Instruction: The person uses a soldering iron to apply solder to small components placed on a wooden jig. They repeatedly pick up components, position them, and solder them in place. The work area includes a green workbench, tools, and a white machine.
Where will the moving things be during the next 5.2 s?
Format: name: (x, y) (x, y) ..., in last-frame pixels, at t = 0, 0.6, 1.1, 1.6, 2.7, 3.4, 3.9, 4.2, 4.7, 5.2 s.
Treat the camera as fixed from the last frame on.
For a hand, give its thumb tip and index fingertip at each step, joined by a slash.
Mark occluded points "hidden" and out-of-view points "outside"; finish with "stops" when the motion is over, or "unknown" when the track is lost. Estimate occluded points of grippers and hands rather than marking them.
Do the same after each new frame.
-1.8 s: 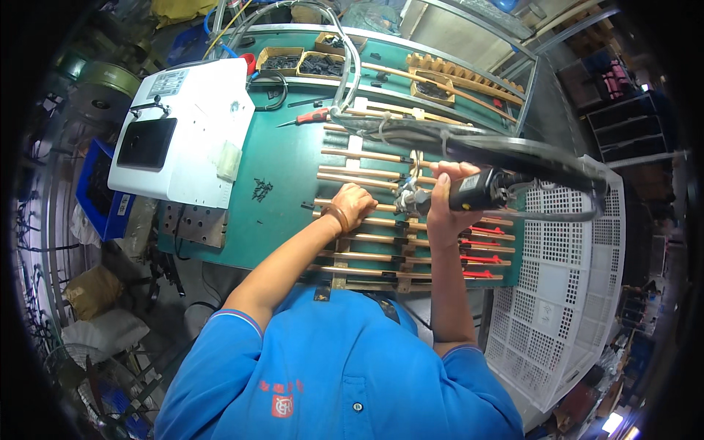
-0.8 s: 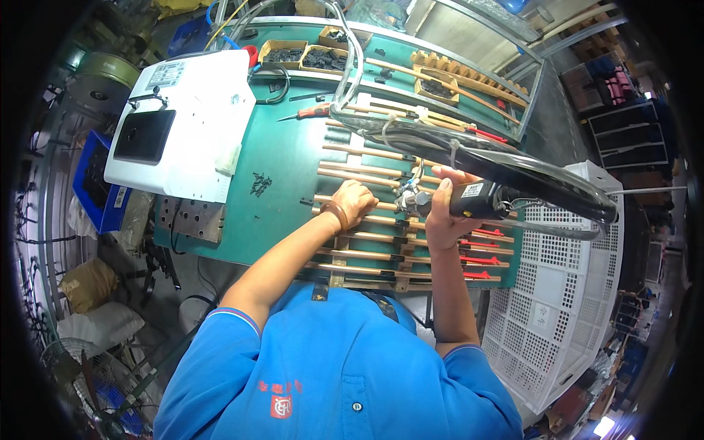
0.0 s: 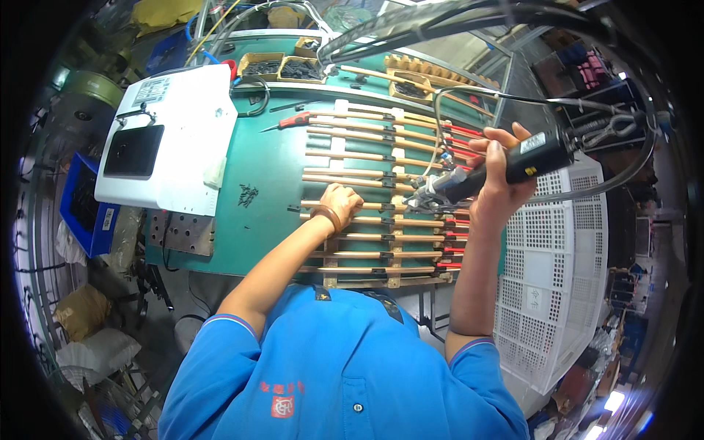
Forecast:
black electric screwdriver: (504, 168) (479, 196) (465, 196) (459, 205) (448, 203) (496, 202) (470, 221) (464, 222) (460, 226) (451, 228)
left hand: (356, 210)/(361, 205) (372, 213)/(375, 208) (375, 227)/(377, 218) (374, 228)/(375, 220) (357, 225)/(361, 220) (367, 230)/(370, 223) (379, 240)/(379, 234) (378, 240)/(377, 233) (377, 241)/(376, 231) (363, 239)/(365, 232)
right hand: (493, 144)/(515, 126) (465, 180)/(484, 161) (447, 180)/(471, 163) (440, 188)/(463, 172) (422, 189)/(445, 179) (480, 180)/(496, 165) (453, 203)/(477, 191) (442, 206)/(469, 192) (441, 209)/(463, 198) (426, 211)/(451, 200)

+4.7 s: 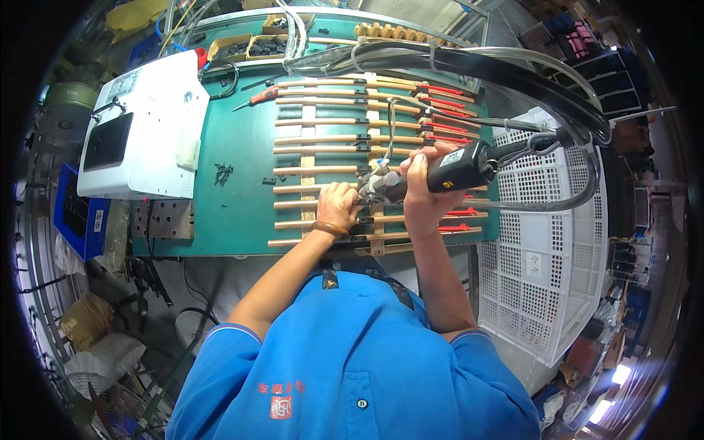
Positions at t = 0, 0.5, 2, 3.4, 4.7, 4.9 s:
black electric screwdriver: (436, 175) (425, 178) (435, 203) (433, 207) (426, 207) (417, 208)
left hand: (359, 208)/(356, 197) (343, 207)/(344, 199) (358, 226)/(356, 218) (360, 224)/(360, 216) (342, 229)/(346, 218) (338, 224)/(344, 218)
right hand: (412, 159)/(435, 144) (396, 162)/(421, 147) (412, 186)/(431, 176) (404, 191)/(430, 177) (394, 192)/(422, 178) (397, 199)/(408, 183)

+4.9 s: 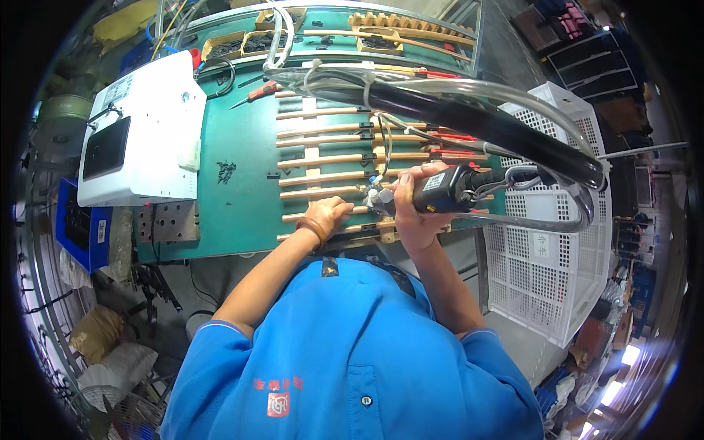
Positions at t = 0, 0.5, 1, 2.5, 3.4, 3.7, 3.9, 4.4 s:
black electric screwdriver: (428, 192) (452, 177) (464, 194) (430, 213) (491, 88) (470, 9) outside outside
left hand: (345, 215)/(352, 208) (350, 217)/(354, 209) (361, 233)/(361, 224) (346, 231)/(346, 225) (345, 231)/(348, 220) (343, 234)/(346, 219) (343, 236)/(345, 221) (344, 238)/(343, 225)
right hand: (407, 184)/(417, 167) (434, 157)/(452, 143) (445, 174)/(466, 159) (399, 199)/(423, 183) (478, 72)/(496, 53) (454, 2)/outside outside outside

